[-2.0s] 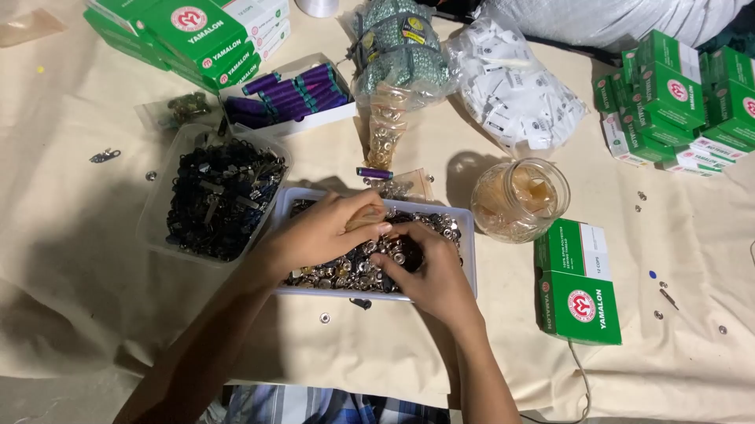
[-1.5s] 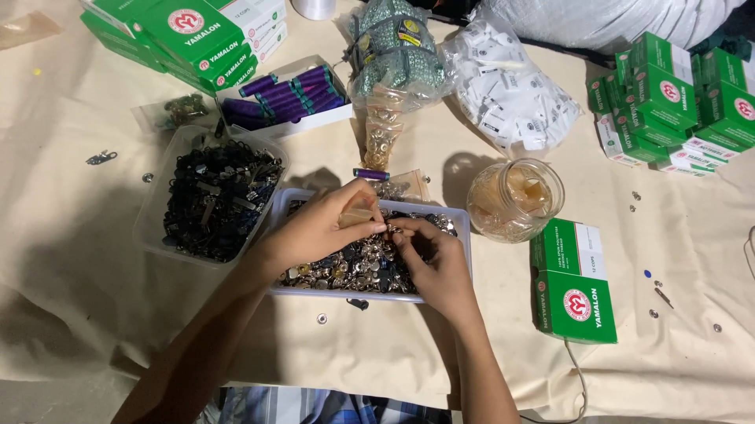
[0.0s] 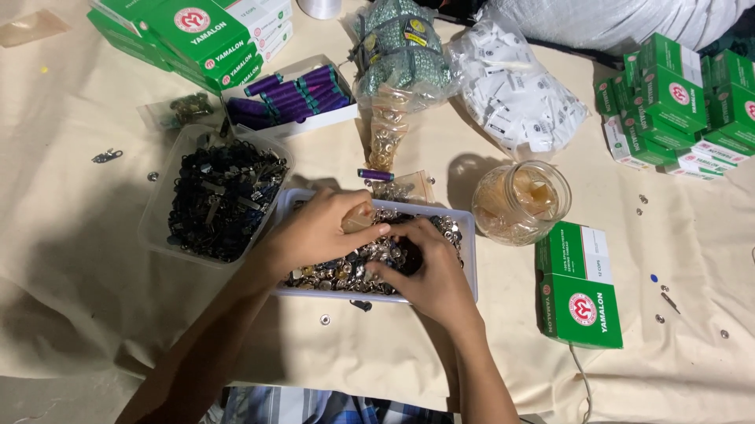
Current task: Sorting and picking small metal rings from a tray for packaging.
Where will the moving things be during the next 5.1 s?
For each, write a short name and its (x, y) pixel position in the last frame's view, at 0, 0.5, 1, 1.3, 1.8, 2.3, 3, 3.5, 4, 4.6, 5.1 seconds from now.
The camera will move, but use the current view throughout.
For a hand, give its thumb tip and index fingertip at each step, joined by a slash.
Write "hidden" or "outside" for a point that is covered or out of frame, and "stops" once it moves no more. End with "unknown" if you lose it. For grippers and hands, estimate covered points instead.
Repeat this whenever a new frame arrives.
small clear plastic bag of metal rings: (357, 218) (362, 217) (362, 218) (363, 220) (364, 221) (363, 222) (363, 222) (363, 221) (368, 228) stops
left hand: (384, 226)/(367, 224) (374, 232)/(373, 217) (368, 230)/(381, 207) (370, 230)/(388, 192) (366, 234)/(389, 195) (366, 234)/(387, 196) (370, 238)/(390, 194) (367, 233)/(389, 195) (378, 244)/(391, 219) stops
right hand: (371, 269)/(383, 233) (389, 245)/(386, 229) (391, 242)/(385, 230) (387, 243)/(384, 237) (382, 246)/(379, 231) (381, 248)/(378, 238) (388, 242)/(385, 239) (381, 246)/(381, 239) (407, 220)/(403, 216) (402, 228)/(402, 221) (389, 235)/(395, 223)

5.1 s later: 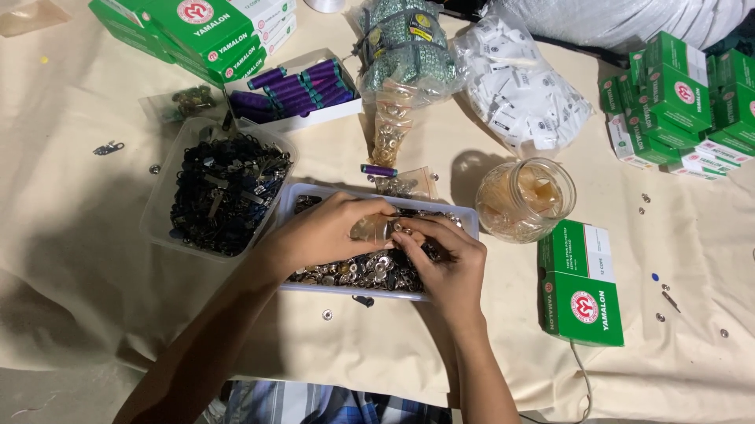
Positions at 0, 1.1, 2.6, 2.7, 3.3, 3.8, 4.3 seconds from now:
small clear plastic bag of metal rings: (372, 228) (358, 206) (365, 202) (368, 204) (363, 214) stops
left hand: (382, 246)/(395, 219) (356, 169)/(383, 165) (364, 209)/(368, 189) (370, 211)/(377, 195) (373, 211)/(379, 195) (395, 234)/(397, 217) (389, 229)/(392, 224)
right hand: (394, 234)/(401, 222) (413, 228)/(401, 218) (375, 258)/(383, 225) (377, 257)/(380, 225) (392, 241)/(391, 227) (396, 236)/(395, 217) (394, 240)/(393, 228)

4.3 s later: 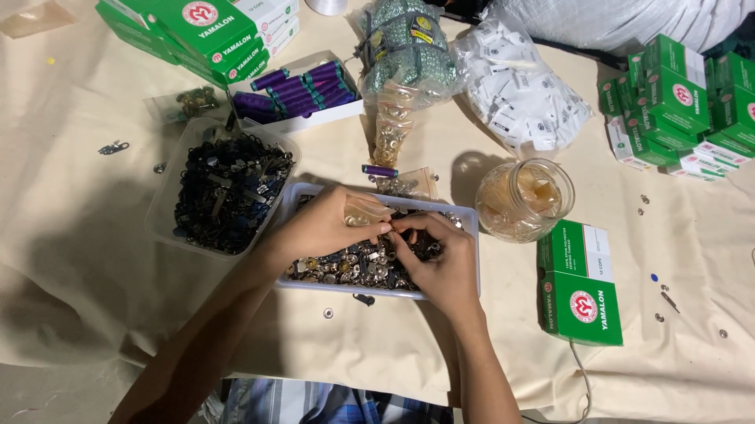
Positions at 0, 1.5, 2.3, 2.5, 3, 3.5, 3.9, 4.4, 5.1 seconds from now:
small clear plastic bag of metal rings: (365, 212) (371, 236) (358, 206) (359, 206) (352, 204) (362, 216) (364, 215) (367, 227) (368, 230)
left hand: (389, 227)/(392, 222) (389, 248)/(391, 231) (376, 197)/(365, 203) (378, 201)/(369, 213) (374, 193)/(363, 202) (387, 216)/(388, 215) (374, 214)/(376, 211) (379, 229)/(385, 220) (373, 233)/(384, 223)
right hand: (394, 238)/(393, 226) (402, 236)/(402, 234) (377, 254)/(384, 231) (371, 267)/(381, 232) (400, 228)/(405, 213) (392, 232)/(390, 214) (392, 228)/(388, 211) (396, 224)/(392, 223) (391, 230)/(387, 222)

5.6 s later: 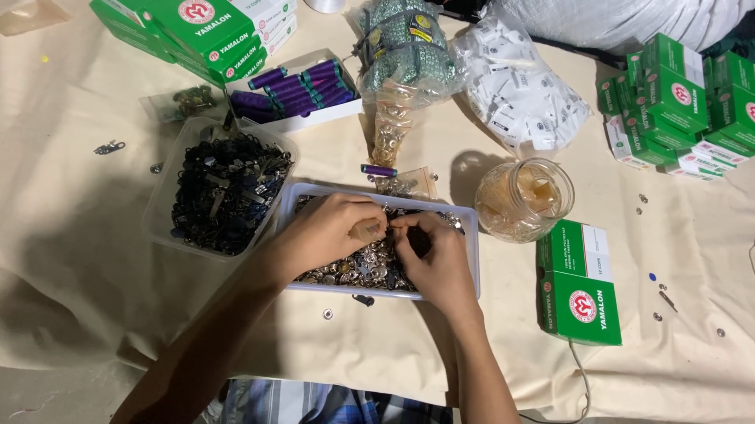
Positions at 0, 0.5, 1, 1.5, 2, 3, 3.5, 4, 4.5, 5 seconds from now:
small clear plastic bag of metal rings: (367, 230) (365, 231) (367, 228) (370, 228) (357, 208) (359, 218) (355, 212) (359, 209) (369, 221) (371, 234)
left hand: (374, 233)/(382, 226) (371, 237)/(381, 226) (384, 238)/(392, 223) (385, 237)/(389, 220) (376, 205)/(367, 204) (379, 232)/(382, 221) (378, 227)/(380, 218) (379, 217)/(380, 206) (387, 227)/(390, 219) (378, 247)/(394, 214)
right hand: (396, 232)/(392, 225) (394, 236)/(389, 233) (395, 228)/(396, 227) (395, 231)/(384, 223) (400, 229)/(394, 218) (391, 241)/(384, 226) (398, 240)/(392, 230) (386, 251)/(391, 235) (411, 227)/(408, 219) (397, 238)/(393, 232)

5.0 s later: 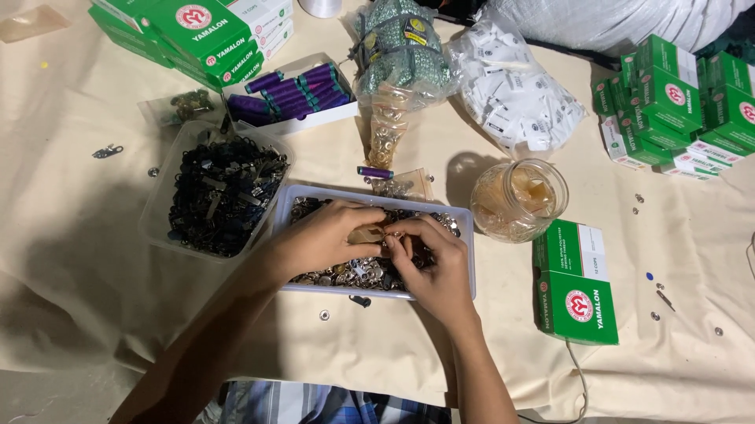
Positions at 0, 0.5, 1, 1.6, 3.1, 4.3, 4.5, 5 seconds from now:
small clear plastic bag of metal rings: (367, 234) (370, 227) (363, 210) (362, 223) (360, 210) (369, 211) (372, 220) (356, 214)
left hand: (374, 248)/(391, 214) (378, 246)/(392, 207) (374, 226)/(371, 202) (366, 240)/(377, 209) (375, 214)/(371, 199) (379, 223)/(386, 194) (384, 234)/(393, 200) (358, 187)/(378, 180)
right hand: (392, 238)/(388, 231) (398, 230)/(392, 220) (383, 247)/(385, 236) (379, 250)/(382, 239) (376, 253)/(370, 245) (405, 220)/(396, 206) (405, 219)/(399, 204) (416, 226)/(406, 212)

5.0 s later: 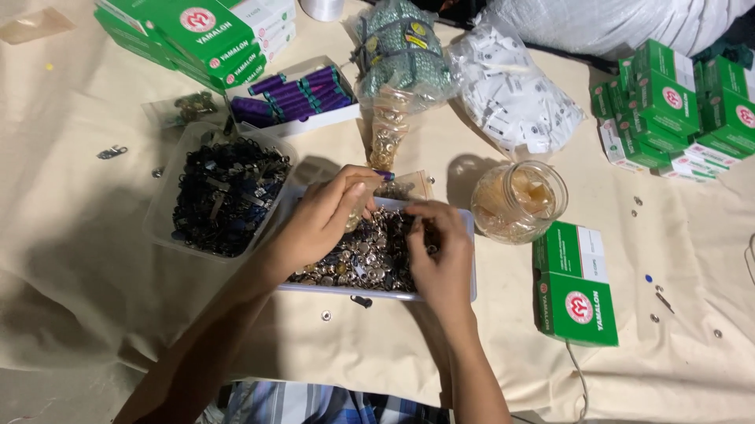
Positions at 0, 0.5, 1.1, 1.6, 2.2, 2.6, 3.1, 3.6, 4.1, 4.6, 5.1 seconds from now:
small clear plastic bag of metal rings: (357, 212) (357, 207) (357, 202) (358, 211) (361, 209) (364, 211) (361, 209) (364, 211) (363, 209) (367, 205) (393, 195)
left hand: (360, 185)/(379, 178) (360, 189)/(374, 197) (369, 206)/(370, 188) (370, 239)/(370, 192) (368, 229)/(380, 193) (369, 230)/(383, 194) (374, 229)/(381, 194) (376, 236)/(386, 195) (377, 232)/(383, 195) (377, 226)/(383, 196) (411, 217)/(426, 190)
right hand: (417, 224)/(407, 209) (386, 283)/(407, 227) (381, 235)/(386, 220) (405, 249)/(392, 217) (389, 250)/(389, 217) (361, 269)/(383, 215) (387, 247)/(389, 226) (382, 252)/(380, 224) (397, 249)/(390, 219) (388, 275)/(383, 258) (384, 265)/(376, 258)

